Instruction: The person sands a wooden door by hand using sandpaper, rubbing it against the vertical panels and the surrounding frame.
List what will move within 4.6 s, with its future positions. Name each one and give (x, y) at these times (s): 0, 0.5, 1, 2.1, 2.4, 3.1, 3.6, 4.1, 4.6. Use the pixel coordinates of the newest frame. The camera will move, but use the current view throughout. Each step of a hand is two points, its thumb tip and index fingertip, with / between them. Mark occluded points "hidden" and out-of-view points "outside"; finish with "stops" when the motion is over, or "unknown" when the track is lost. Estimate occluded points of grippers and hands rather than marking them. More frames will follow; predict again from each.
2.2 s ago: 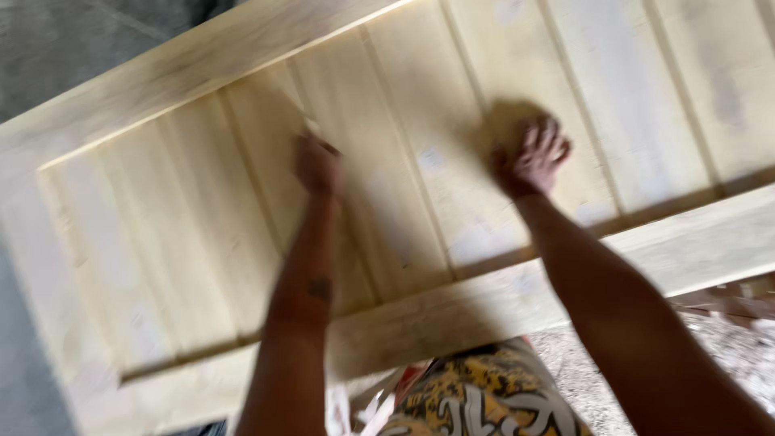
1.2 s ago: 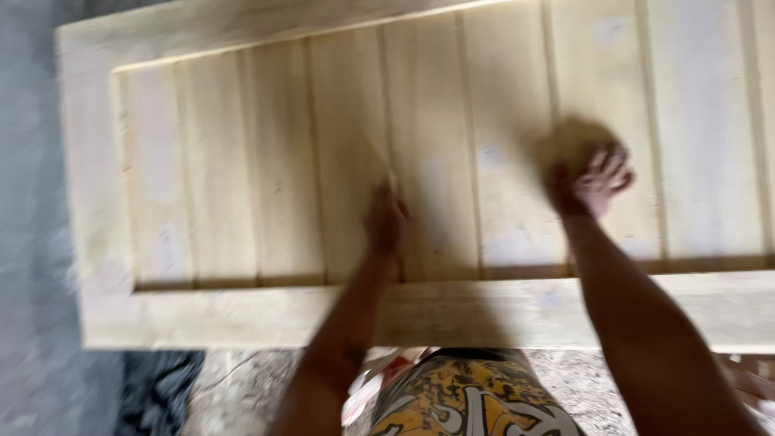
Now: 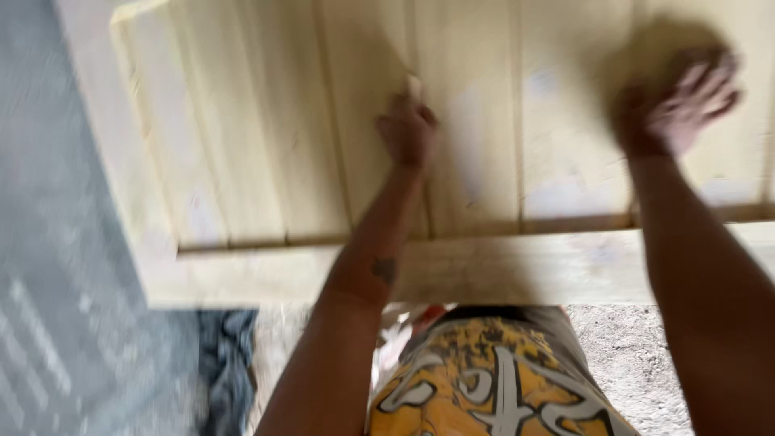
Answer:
sandpaper sanding block: (414, 88) (410, 47) outside outside (418, 148) outside (430, 122) outside (348, 186)
left hand: (415, 106)/(407, 92) (415, 66)/(405, 59) (403, 6)/(394, 11) outside (423, 133)/(411, 120) outside (433, 134)/(423, 126) outside (359, 198)/(353, 186)

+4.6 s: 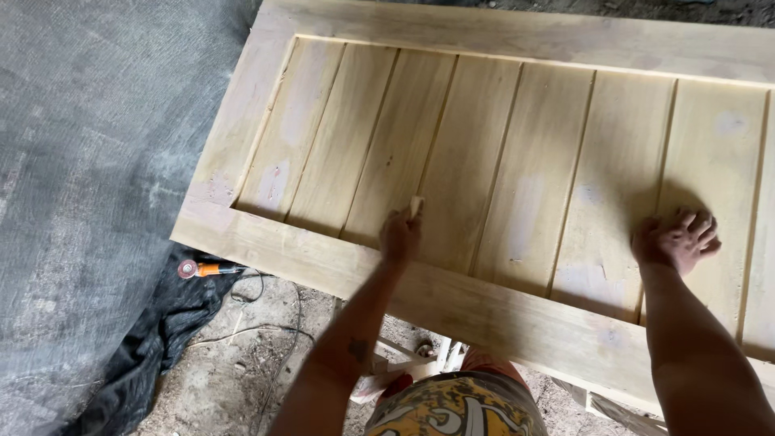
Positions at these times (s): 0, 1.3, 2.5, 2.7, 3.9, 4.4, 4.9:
sandpaper sanding block: (415, 208) (410, 201) (439, 93) (444, 72) (419, 191) (451, 85) (417, 219)
left hand: (421, 220)/(418, 211) (417, 215)/(411, 211) (444, 95)/(433, 98) (446, 76)/(435, 80) (425, 172)/(418, 168) (454, 93)/(447, 93) (416, 207)/(410, 199)
right hand: (650, 222)/(683, 214) (649, 223)/(680, 210) (644, 236)/(682, 232) (643, 240)/(680, 232) (658, 229)/(687, 215) (657, 236)/(693, 224) (663, 237)/(694, 230)

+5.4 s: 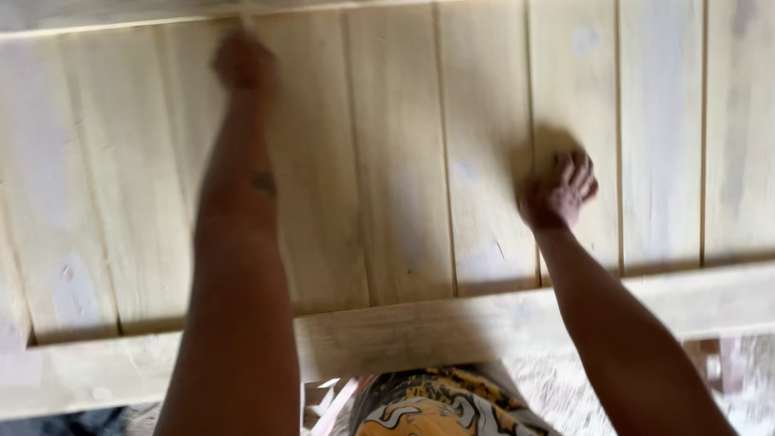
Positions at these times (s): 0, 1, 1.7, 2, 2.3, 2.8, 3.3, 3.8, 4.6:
sandpaper sanding block: (247, 25) (239, 24) (257, 89) (258, 42) (278, 245) (249, 18) (260, 253) outside outside
left hand: (230, 18)/(215, 9) (252, 43)/(245, 47) (271, 95)/(261, 98) (270, 54)/(259, 59) (289, 247)/(280, 251) (259, 28)/(251, 33) (261, 263)/(254, 265) outside outside
right hand: (533, 179)/(560, 158) (538, 175)/(568, 152) (535, 171)/(569, 152) (541, 171)/(571, 152) (530, 172)/(561, 151) (541, 179)/(570, 157) (495, 192)/(517, 159) outside outside/(359, 430)

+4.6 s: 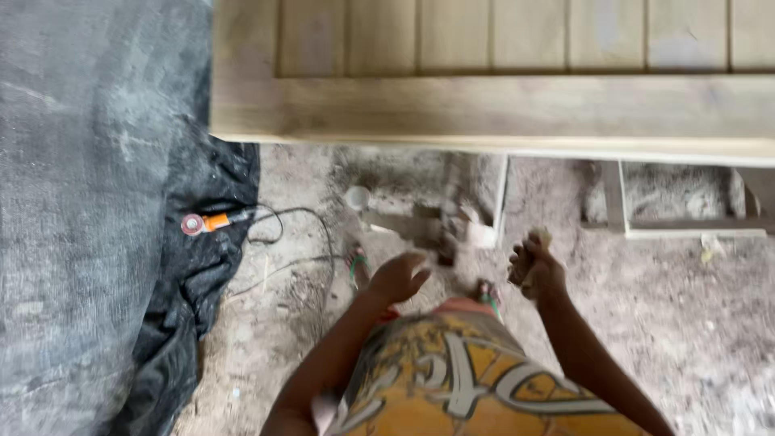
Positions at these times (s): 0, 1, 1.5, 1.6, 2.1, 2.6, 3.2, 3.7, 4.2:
sandpaper sanding block: (534, 252) (494, 68) (521, 16) outside (521, 28) outside (516, 48) outside (511, 45)
left hand: (430, 276)/(424, 260) (246, 152)/(242, 147) (266, 14)/(252, 22) (261, 7)/(246, 18) outside/(241, 6) (263, 1)/(243, 15) (265, 9)/(244, 16) outside/(241, 6) outside/(241, 4)
right hand: (530, 248)/(525, 248) (491, 53)/(506, 70) (516, 13)/(529, 23) outside (514, 35)/(529, 45) outside (505, 54)/(518, 71) outside (501, 53)/(517, 67)

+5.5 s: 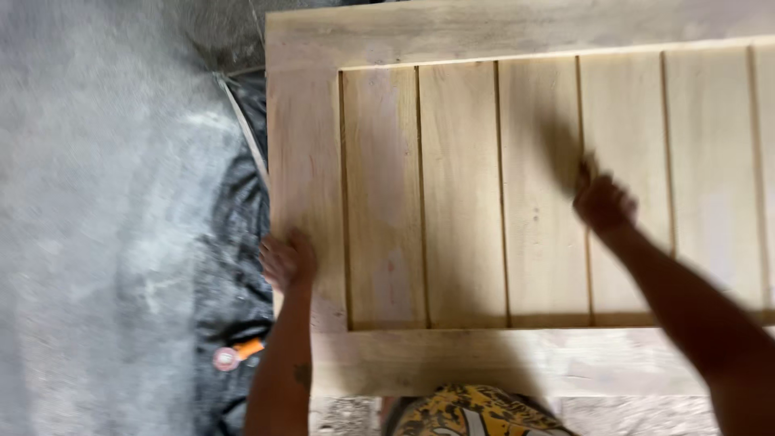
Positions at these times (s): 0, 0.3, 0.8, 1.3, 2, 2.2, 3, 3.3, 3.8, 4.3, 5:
sandpaper sanding block: (587, 168) (578, 86) (592, 269) (602, 53) (592, 257) (588, 211) (594, 270) (587, 121) (593, 243) (594, 95) (593, 240)
right hand: (579, 178)/(603, 190) (596, 70)/(615, 60) (586, 289)/(607, 297) (583, 117)/(597, 113) (577, 268)/(600, 245) (583, 218)/(608, 196) (587, 270)/(598, 261) (576, 121)/(600, 101) (588, 240)/(601, 244) (592, 94)/(605, 91) (582, 245)/(597, 244)

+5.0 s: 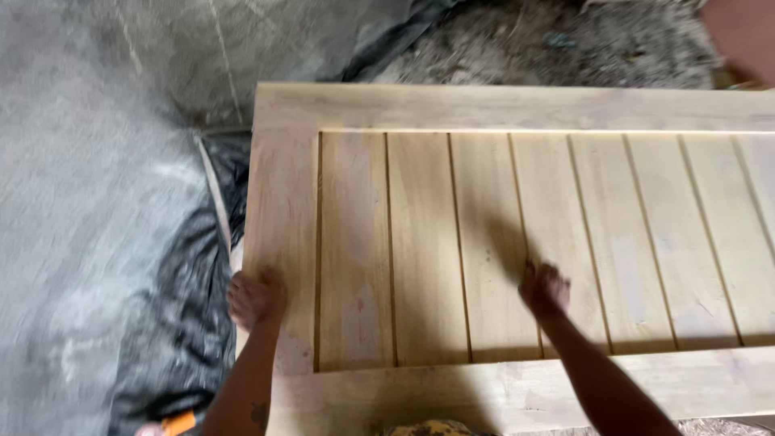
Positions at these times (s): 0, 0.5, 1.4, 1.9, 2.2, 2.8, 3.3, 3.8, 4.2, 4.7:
sandpaper sanding block: (533, 266) (518, 156) (518, 151) (532, 261) (532, 267) (533, 279) (520, 192) (524, 250) (512, 154) (528, 261)
left hand: (265, 267)/(242, 278) (262, 268)/(239, 281) (264, 269)/(240, 282) (261, 267)/(236, 276) (257, 282)/(231, 293) (262, 269)/(234, 278) (252, 269)/(228, 280) (260, 275)/(239, 284) (256, 278)/(235, 288) (260, 273)/(238, 283)
right hand: (524, 271)/(536, 271) (508, 148)/(522, 150) (514, 153)/(535, 139) (524, 261)/(550, 259) unknown

